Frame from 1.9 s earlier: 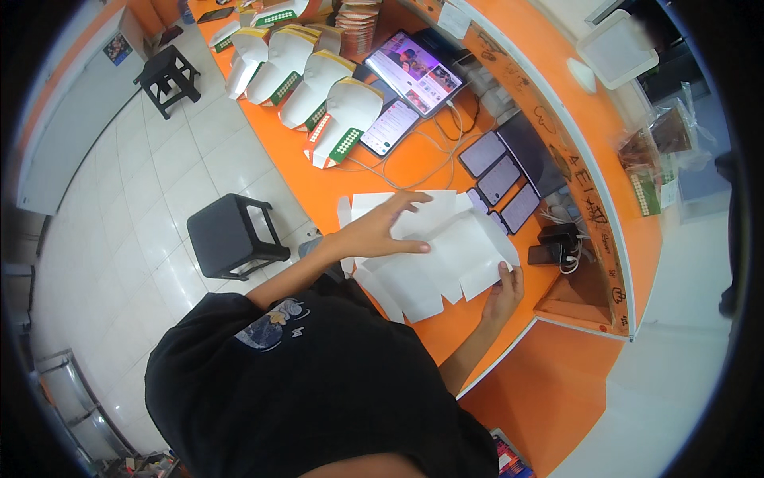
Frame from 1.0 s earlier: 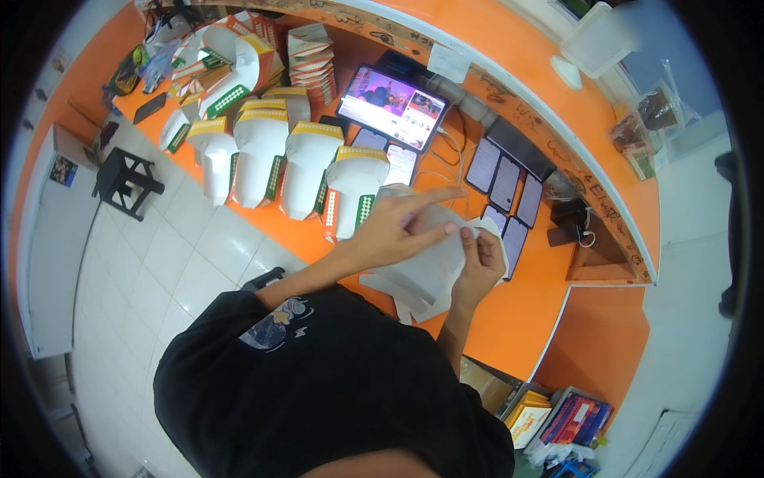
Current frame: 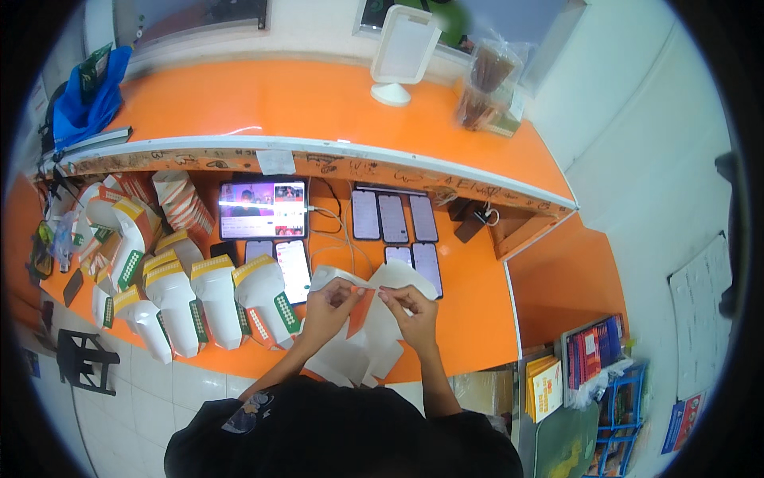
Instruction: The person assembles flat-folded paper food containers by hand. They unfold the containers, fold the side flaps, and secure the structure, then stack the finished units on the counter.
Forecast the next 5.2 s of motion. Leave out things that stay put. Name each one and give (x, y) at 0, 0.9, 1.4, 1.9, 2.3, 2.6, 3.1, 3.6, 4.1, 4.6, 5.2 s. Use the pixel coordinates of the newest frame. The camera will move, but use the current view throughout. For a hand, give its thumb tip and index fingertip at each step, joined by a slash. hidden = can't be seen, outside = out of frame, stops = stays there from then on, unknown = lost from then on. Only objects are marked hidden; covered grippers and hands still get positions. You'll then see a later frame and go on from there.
paper clamshell food box, white inside with yellow, green and orange print: (346, 320) (325, 304) (367, 318) (389, 334) (370, 357) (355, 347) (332, 344) (348, 323) (345, 315) (347, 301) (340, 274)
left hand: (360, 294)/(355, 293) (397, 304)/(383, 289) (404, 303)/(399, 304) (394, 304)/(393, 305) (371, 299)/(362, 304) (344, 309)/(338, 309) (344, 314)/(344, 307) (360, 298)/(361, 290) (353, 284)/(353, 274) (368, 296)/(372, 273) (359, 300)/(361, 289)
right hand: (382, 297)/(384, 294) (397, 301)/(397, 303) (429, 300)/(426, 300) (399, 309)/(400, 295) (385, 325)/(382, 310) (376, 305)/(376, 299) (358, 305)/(355, 300) (370, 291)/(369, 291) (363, 280)/(360, 278) (382, 268)/(394, 255) (385, 281)/(387, 270)

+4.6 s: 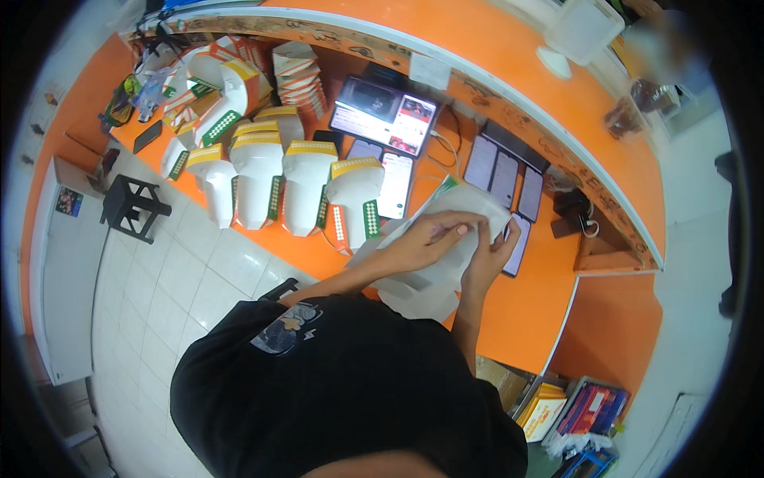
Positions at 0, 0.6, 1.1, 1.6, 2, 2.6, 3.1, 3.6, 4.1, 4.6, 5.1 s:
paper clamshell food box, white inside with yellow, green and orange print: (439, 237) (443, 208) (431, 223) (428, 229) (425, 230) (424, 222) (420, 216) (424, 216) (417, 211) (425, 211) (459, 247)
left hand: (465, 242)/(478, 221) (450, 242)/(457, 232) (460, 235)/(464, 228) (457, 242)/(459, 233) (455, 241)/(461, 232) (454, 237)/(456, 228) (453, 236)/(456, 229) (457, 229)/(464, 222) (449, 233)/(452, 223) (456, 234)/(462, 224) (450, 252)/(450, 227)
right hand: (486, 222)/(500, 215) (481, 236)/(486, 225) (469, 235)/(470, 238) (466, 238)/(467, 238) (464, 240)/(465, 240) (463, 235)/(464, 230) (459, 243)/(462, 232) (469, 233)/(472, 231) (459, 236)/(461, 234) (456, 239)/(460, 235) (480, 239)/(496, 228)

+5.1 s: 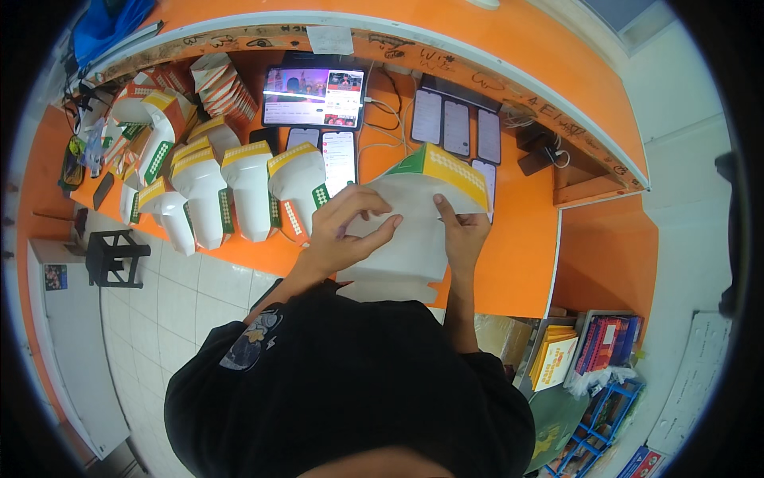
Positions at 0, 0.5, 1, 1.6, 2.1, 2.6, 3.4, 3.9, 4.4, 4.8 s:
paper clamshell food box, white inside with yellow, green and orange print: (412, 213) (376, 220) (383, 199) (405, 215) (414, 203) (423, 216) (403, 203) (415, 149) (462, 209) (468, 231)
left hand: (399, 223)/(390, 197) (341, 182)/(339, 182) (356, 167)/(346, 162) (376, 179)/(376, 172) (383, 192)/(386, 183) (388, 206)/(391, 201) (374, 199)/(368, 167) (375, 181)/(372, 178) (390, 209)/(407, 192) (387, 212)/(407, 191)
right hand: (437, 198)/(453, 181) (370, 220)/(394, 189) (347, 209)/(355, 198) (391, 190)/(393, 181) (398, 198)/(400, 181) (402, 202)/(407, 189) (359, 236)/(382, 176) (402, 209)/(402, 207) (412, 210)/(413, 202) (411, 208)/(413, 197)

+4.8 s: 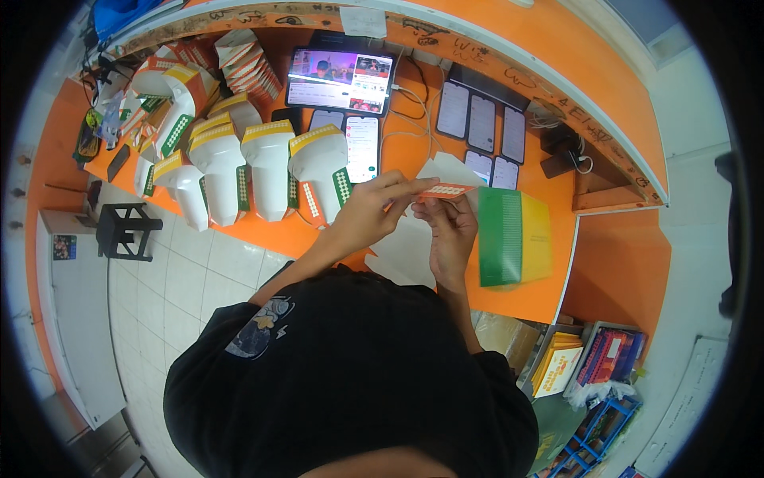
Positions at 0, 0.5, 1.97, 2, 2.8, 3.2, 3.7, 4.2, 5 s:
paper clamshell food box, white inside with yellow, green and orange print: (489, 227) (501, 216) (482, 238) (489, 225) (432, 143) (456, 160) (372, 208) (387, 234) (296, 192)
left hand: (409, 200)/(431, 181) (413, 202)/(432, 177) (415, 203)/(420, 184) (415, 202)/(421, 182) (356, 137)/(360, 124) (396, 173)/(391, 153) (396, 217)/(396, 208) (378, 240)/(381, 232) (347, 223)/(355, 214)
right hand: (434, 198)/(436, 187) (426, 203)/(435, 189) (426, 196)/(426, 184) (424, 194)/(424, 183) (395, 221)/(407, 215) (444, 199)/(459, 190) (443, 208)/(443, 199) (430, 199)/(429, 194) (369, 209)/(368, 197)

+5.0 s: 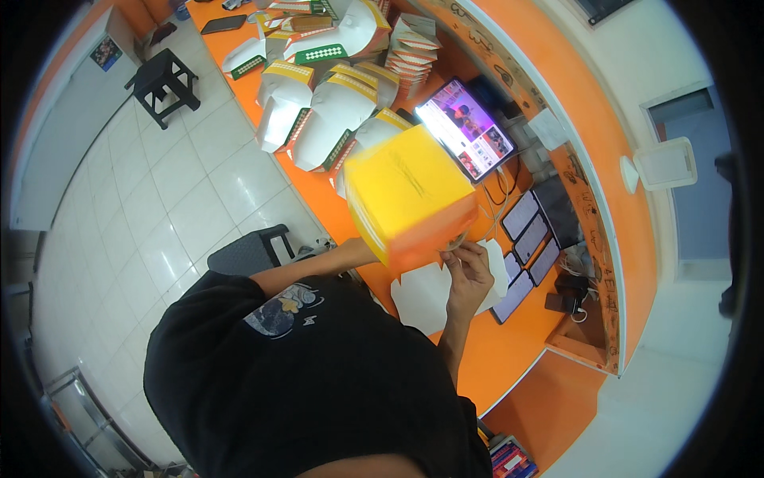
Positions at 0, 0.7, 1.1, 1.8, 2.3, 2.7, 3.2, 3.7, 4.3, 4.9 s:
paper clamshell food box, white inside with yellow, green and orange print: (412, 201) (423, 161) (470, 191) (467, 210) (495, 251) stops
paper clamshell food box, white inside with yellow, green and orange print: (448, 287) (448, 287) (448, 287) (442, 288) (494, 338) (497, 337) (533, 300) (546, 310) (554, 315) (511, 304)
left hand: (423, 251)/(431, 248) (401, 203)/(412, 194) (391, 191)/(399, 175) (411, 236)/(425, 223) (472, 301)/(485, 278) (509, 328)/(533, 331) (545, 326)/(554, 319) (543, 321)/(550, 311) (547, 331)/(555, 315) (539, 264)/(543, 258)
right hand: (445, 252)/(451, 244) (407, 212)/(427, 198) (423, 223)/(427, 223) (456, 309)/(460, 315) (497, 366)/(506, 362) (539, 350)/(549, 345) (547, 327)/(559, 324) (539, 321)/(543, 315) (544, 313)/(549, 306) (555, 314)/(566, 310)

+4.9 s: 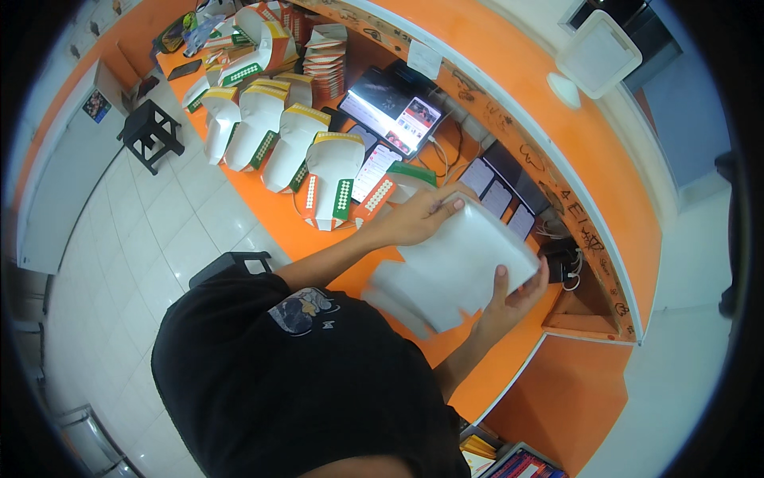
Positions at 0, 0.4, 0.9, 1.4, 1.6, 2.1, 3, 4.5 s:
paper clamshell food box, white inside with yellow, green and orange print: (451, 265) (461, 255) (441, 253) (436, 251) (447, 254) (438, 235) (444, 244) (439, 251)
left hand: (464, 204)/(475, 201) (496, 300)/(486, 254) (478, 260)/(486, 254) (477, 260)/(481, 249) (474, 259)/(478, 248) (474, 257)/(476, 248) (444, 288)/(490, 257) (464, 272)/(471, 260)
right hand: (512, 267)/(531, 263) (491, 270)/(500, 280) (508, 276)/(506, 269) (482, 266)/(484, 263) (481, 265)/(482, 264) (470, 269)/(475, 267) (472, 269)/(492, 252) (468, 285)/(471, 273)

